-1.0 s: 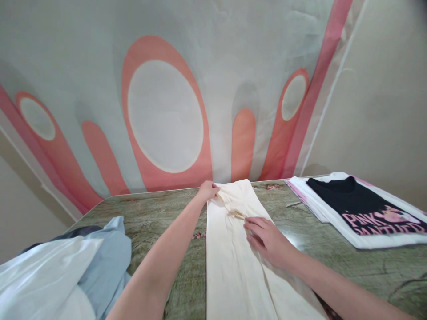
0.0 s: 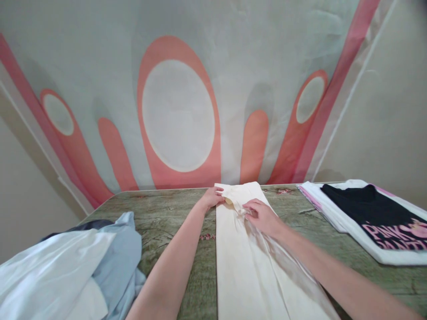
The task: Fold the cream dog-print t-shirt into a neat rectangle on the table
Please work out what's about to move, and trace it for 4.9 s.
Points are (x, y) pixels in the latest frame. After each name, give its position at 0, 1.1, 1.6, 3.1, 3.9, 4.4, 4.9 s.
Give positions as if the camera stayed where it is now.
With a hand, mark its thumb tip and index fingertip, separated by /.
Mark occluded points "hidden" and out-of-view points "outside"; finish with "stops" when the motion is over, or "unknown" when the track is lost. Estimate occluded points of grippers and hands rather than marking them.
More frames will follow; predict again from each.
left hand: (227, 200)/(225, 191) (225, 192)/(230, 189) (251, 211)/(250, 206) (228, 197)/(228, 192) (256, 214)/(249, 200) (257, 214)/(250, 201) (251, 211)/(251, 201)
right hand: (248, 214)/(242, 207) (259, 211)/(249, 206) (255, 210)/(251, 209) (252, 181)/(253, 183) (251, 191)/(254, 184) (257, 206)/(253, 196) (263, 224)/(260, 207)

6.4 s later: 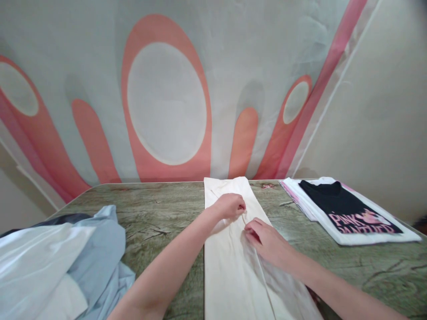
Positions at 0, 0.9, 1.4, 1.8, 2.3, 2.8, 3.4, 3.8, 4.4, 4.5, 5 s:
left hand: (242, 211)/(244, 212) (238, 211)/(241, 211) (231, 195)/(235, 194) (221, 192)/(218, 188) (220, 195)/(215, 191) (220, 189)/(218, 187) (220, 185)/(218, 180) (217, 185)/(216, 183) (216, 185)/(215, 183) (216, 185)/(214, 182) (218, 192)/(214, 180)
right hand: (250, 234)/(246, 234) (250, 232)/(243, 220) (252, 227)/(243, 220) (255, 225)/(241, 213) (252, 224)/(240, 215) (252, 224)/(239, 215) (252, 223)/(240, 216) (244, 209)/(237, 202) (238, 211)/(234, 211) (238, 211)/(234, 211) (239, 208)/(235, 208)

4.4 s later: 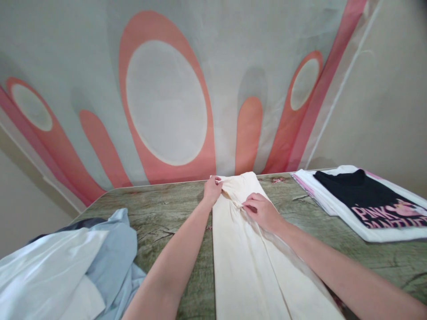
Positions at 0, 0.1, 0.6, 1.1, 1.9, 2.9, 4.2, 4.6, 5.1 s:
cream t-shirt: (248, 238) (248, 238) (248, 239) (248, 239) (248, 238) (249, 241) (251, 244) (251, 246) (253, 248)
left hand: (222, 183)/(221, 181) (222, 182)/(220, 180) (225, 190)/(219, 177) (239, 191)/(243, 191) (238, 204)/(247, 194) (249, 208)/(248, 211) (263, 217)/(261, 203) (270, 220)/(272, 208) (276, 226)/(272, 208)
right hand: (246, 208)/(242, 209) (246, 209)/(242, 209) (247, 206)/(243, 206) (250, 208)/(242, 207) (256, 205)/(250, 201) (256, 202)/(252, 200) (288, 260)/(276, 228) (293, 278)/(279, 239) outside/(280, 289)

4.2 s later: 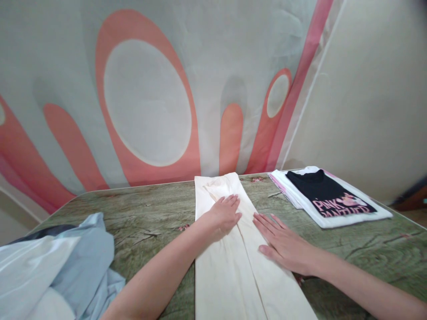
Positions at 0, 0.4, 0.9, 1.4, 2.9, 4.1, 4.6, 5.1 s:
cream t-shirt: (231, 239) (230, 240) (232, 242) (231, 241) (243, 270) (240, 261) (237, 262) (233, 265)
left hand: (242, 214)/(241, 201) (248, 215)/(250, 205) (253, 221)/(251, 205) (252, 221)/(251, 205) (282, 297)/(270, 249) (230, 234)/(224, 214) (226, 262)/(224, 233) (226, 276)/(224, 243)
right hand: (261, 249)/(253, 222) (264, 264)/(254, 231) outside/(252, 274) (256, 234)/(249, 211) (254, 229)/(244, 218) unknown

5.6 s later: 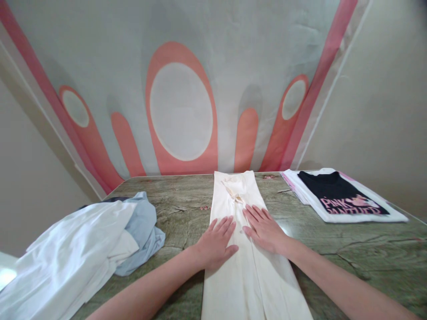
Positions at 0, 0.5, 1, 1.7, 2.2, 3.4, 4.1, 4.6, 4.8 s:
cream t-shirt: (240, 231) (238, 223) (238, 217) stops
left hand: (238, 247)/(237, 225) (238, 216)/(240, 207) (231, 179)/(228, 178) (228, 176)/(228, 176) (225, 177)/(226, 176) (229, 182)/(224, 170) (225, 185)/(228, 177) stops
right hand: (245, 228)/(243, 211) (249, 219)/(244, 210) (260, 171)/(255, 165) (254, 172)/(250, 168) (253, 172)/(252, 168) (255, 172)/(254, 172) (253, 171)/(253, 172) (254, 170)/(251, 168) (243, 174)/(242, 169)

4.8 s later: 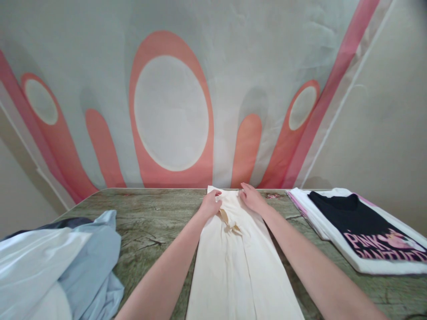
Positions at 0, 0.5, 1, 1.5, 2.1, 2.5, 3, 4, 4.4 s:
left hand: (220, 202)/(223, 194) (223, 200)/(227, 194) (244, 220)/(237, 206) (238, 216)/(230, 201) (239, 216)/(230, 200) (233, 212)/(230, 201) (213, 199)/(215, 197) (219, 204)/(214, 196) (215, 204)/(214, 195)
right hand: (243, 191)/(242, 185) (241, 195)/(248, 187) (244, 194)/(250, 186) (232, 199)/(234, 191) (239, 196)/(243, 188) (239, 211)/(239, 201) (241, 215)/(236, 211) (234, 227)/(231, 226) (235, 230)/(231, 229)

